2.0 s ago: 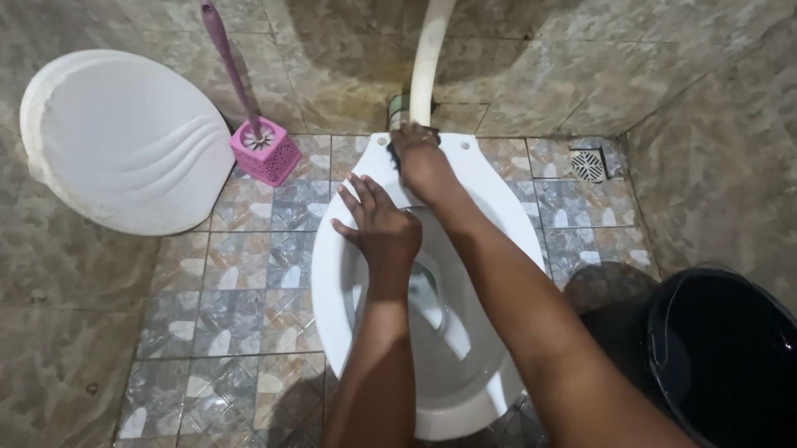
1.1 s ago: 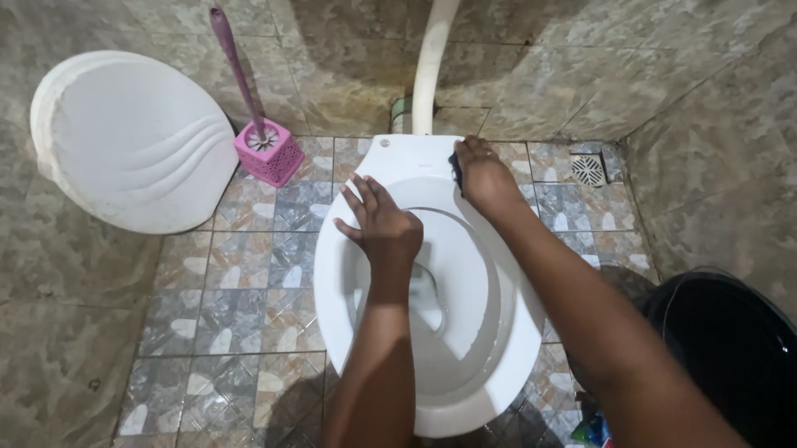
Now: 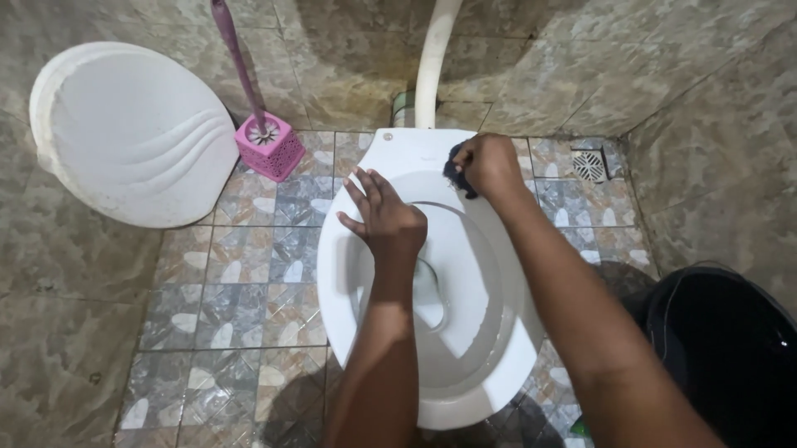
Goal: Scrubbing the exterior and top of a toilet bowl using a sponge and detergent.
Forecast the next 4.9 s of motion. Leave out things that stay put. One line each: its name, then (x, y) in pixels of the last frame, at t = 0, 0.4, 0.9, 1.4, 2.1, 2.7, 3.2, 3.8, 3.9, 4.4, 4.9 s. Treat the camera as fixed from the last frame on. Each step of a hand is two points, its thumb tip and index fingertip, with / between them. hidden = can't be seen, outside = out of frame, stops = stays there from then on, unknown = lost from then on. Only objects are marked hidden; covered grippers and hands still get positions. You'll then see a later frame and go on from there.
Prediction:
black scrubbing sponge: (461, 169) (443, 171) (440, 169) (443, 168) (454, 163) (457, 143) (455, 148) (470, 152) (445, 147) (432, 144) (416, 146)
right hand: (463, 160)/(454, 164) (446, 170)/(439, 170) (440, 176)/(434, 174) (445, 171)/(439, 165) (450, 159)/(445, 165) (443, 142)/(438, 141) (454, 139)/(451, 138) (454, 157)/(452, 158) (434, 157)/(430, 154) (425, 162)/(417, 139) (421, 167)/(400, 145)

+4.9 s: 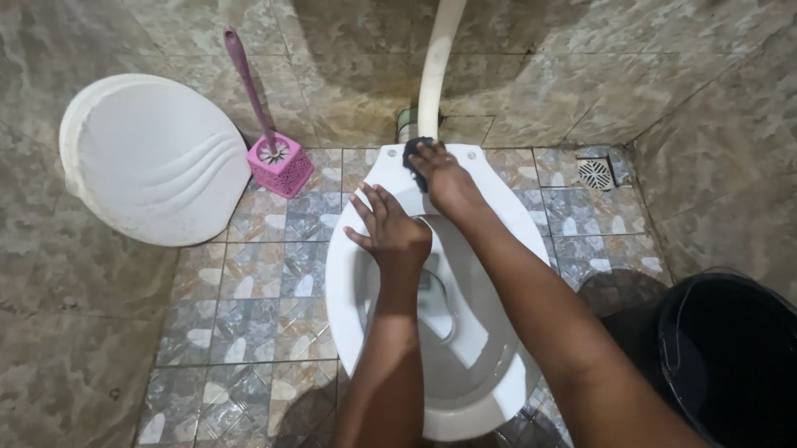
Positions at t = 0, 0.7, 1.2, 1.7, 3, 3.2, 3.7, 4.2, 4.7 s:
black scrubbing sponge: (421, 157) (398, 147) (398, 152) (412, 156) (472, 154) (448, 149) (417, 159) (404, 153) (424, 147)
right hand: (426, 177)/(405, 157) (390, 146)/(390, 124) (398, 155)/(394, 142) (413, 171)/(408, 152) (471, 174)/(474, 159) (450, 168)/(442, 153) (432, 187)/(409, 165) (413, 170)/(399, 153) (420, 159)/(415, 148)

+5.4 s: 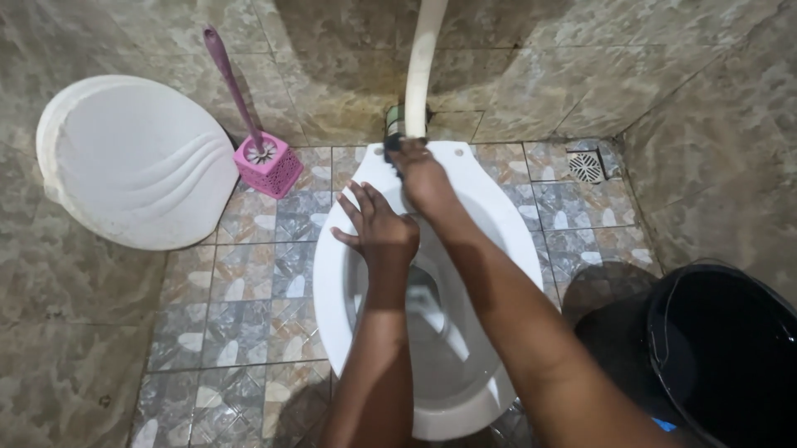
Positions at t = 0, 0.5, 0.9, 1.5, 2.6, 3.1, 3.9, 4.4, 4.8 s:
black scrubbing sponge: (401, 149) (427, 153) (421, 156) (390, 152) (383, 157) (388, 167) (367, 172) (431, 169) (440, 159)
left hand: (403, 218)/(361, 186) (399, 221)/(364, 183) (359, 227)/(354, 198) (343, 213)/(336, 208) (340, 215)/(334, 207) stops
right hand: (407, 168)/(394, 152) (439, 177)/(416, 161) (434, 176)/(412, 158) (392, 169)/(382, 146) (390, 187)/(371, 161) (389, 196)/(375, 178) (365, 194)/(355, 172) (412, 196)/(418, 166) (423, 190)/(427, 159)

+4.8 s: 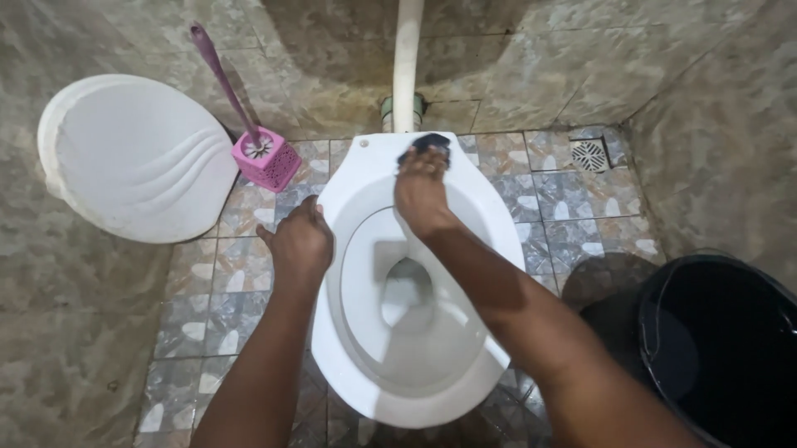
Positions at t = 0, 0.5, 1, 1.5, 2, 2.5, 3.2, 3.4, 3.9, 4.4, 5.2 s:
black scrubbing sponge: (427, 149) (424, 154) (470, 180) (486, 192) (446, 141) (387, 139) (366, 156) (347, 187) (357, 162) (382, 159) (330, 195)
right hand: (410, 181)/(414, 150) (409, 181)/(411, 150) (449, 192)/(457, 164) (469, 205)/(479, 175) (425, 163)/(435, 133) (377, 164)/(375, 140) (356, 171)/(358, 168) (352, 201)/(341, 190) (353, 179)/(352, 176) (376, 163)/(367, 169) (333, 212)/(323, 191)

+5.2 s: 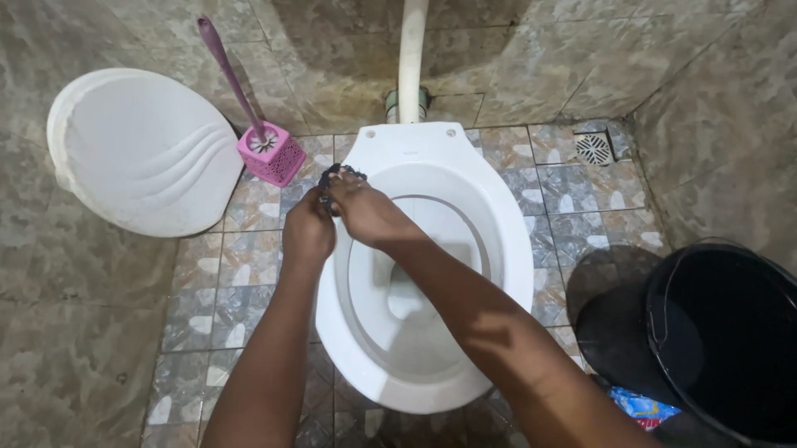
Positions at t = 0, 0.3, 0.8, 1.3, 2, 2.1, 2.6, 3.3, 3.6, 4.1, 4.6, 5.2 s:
black scrubbing sponge: (339, 185) (347, 172) (337, 184) (336, 183) (328, 204) (323, 210) (332, 194) (393, 155) (433, 153) (417, 156) (405, 149) (401, 149)
left hand: (321, 196)/(327, 190) (312, 222)/(314, 216) (310, 240)/(306, 228) stops
right hand: (342, 203)/(332, 182) (354, 185)/(335, 172) (349, 197)/(328, 182) (347, 196)/(324, 187) (332, 215)/(314, 204) (334, 227)/(312, 214) (340, 205)/(319, 195) (394, 166)/(381, 165) (436, 163)/(429, 156) (419, 168)/(407, 162) (411, 156)/(401, 153) (405, 158)/(397, 157)

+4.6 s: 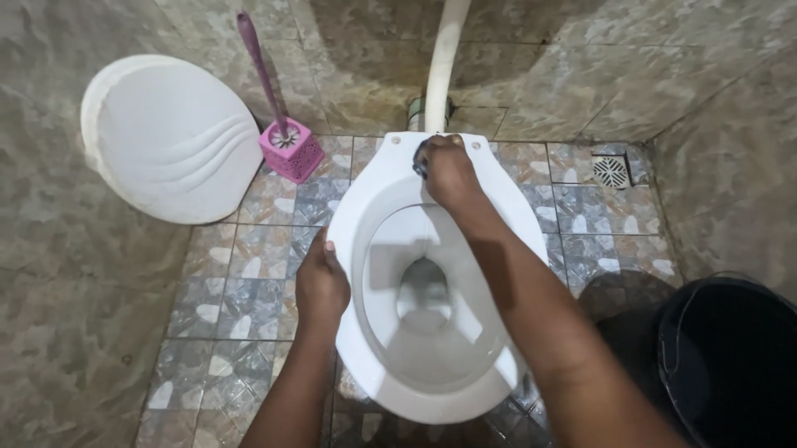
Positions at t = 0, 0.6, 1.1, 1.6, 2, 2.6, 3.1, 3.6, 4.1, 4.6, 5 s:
black scrubbing sponge: (428, 156) (424, 155) (430, 151) (462, 140) (419, 143) (394, 141) (430, 137) (454, 141) (448, 163) (484, 165) (461, 153)
right hand: (434, 163)/(425, 159) (427, 164)/(419, 163) (430, 160)/(423, 160) (459, 152)/(452, 150) (412, 152)/(399, 147) (399, 154)/(377, 138) (416, 157)/(404, 136) (446, 162)/(431, 141) (429, 177)/(434, 151) (462, 176)/(466, 150) (442, 176)/(442, 148)

